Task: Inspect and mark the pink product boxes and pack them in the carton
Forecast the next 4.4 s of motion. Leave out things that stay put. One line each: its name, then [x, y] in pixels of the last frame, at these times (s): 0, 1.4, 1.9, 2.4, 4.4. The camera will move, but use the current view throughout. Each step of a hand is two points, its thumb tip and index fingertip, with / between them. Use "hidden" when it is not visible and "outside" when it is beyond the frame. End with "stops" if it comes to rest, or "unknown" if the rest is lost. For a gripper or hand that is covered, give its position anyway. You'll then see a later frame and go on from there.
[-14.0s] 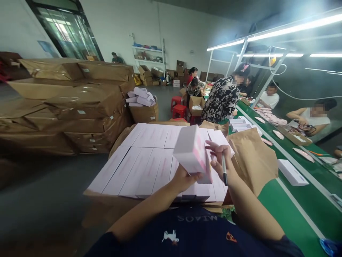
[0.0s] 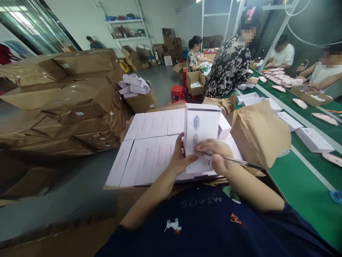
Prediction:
pen with black cap: [231, 159] [212, 163] [207, 168] [228, 140] [215, 156]
pale pink printed box lid: [202, 136] [199, 129] [183, 130] [207, 132] hidden
right hand: [215, 152]/[203, 145] [192, 145]/[194, 148] [195, 164]/[199, 157] [215, 137]/[209, 119] [212, 154]/[218, 150]

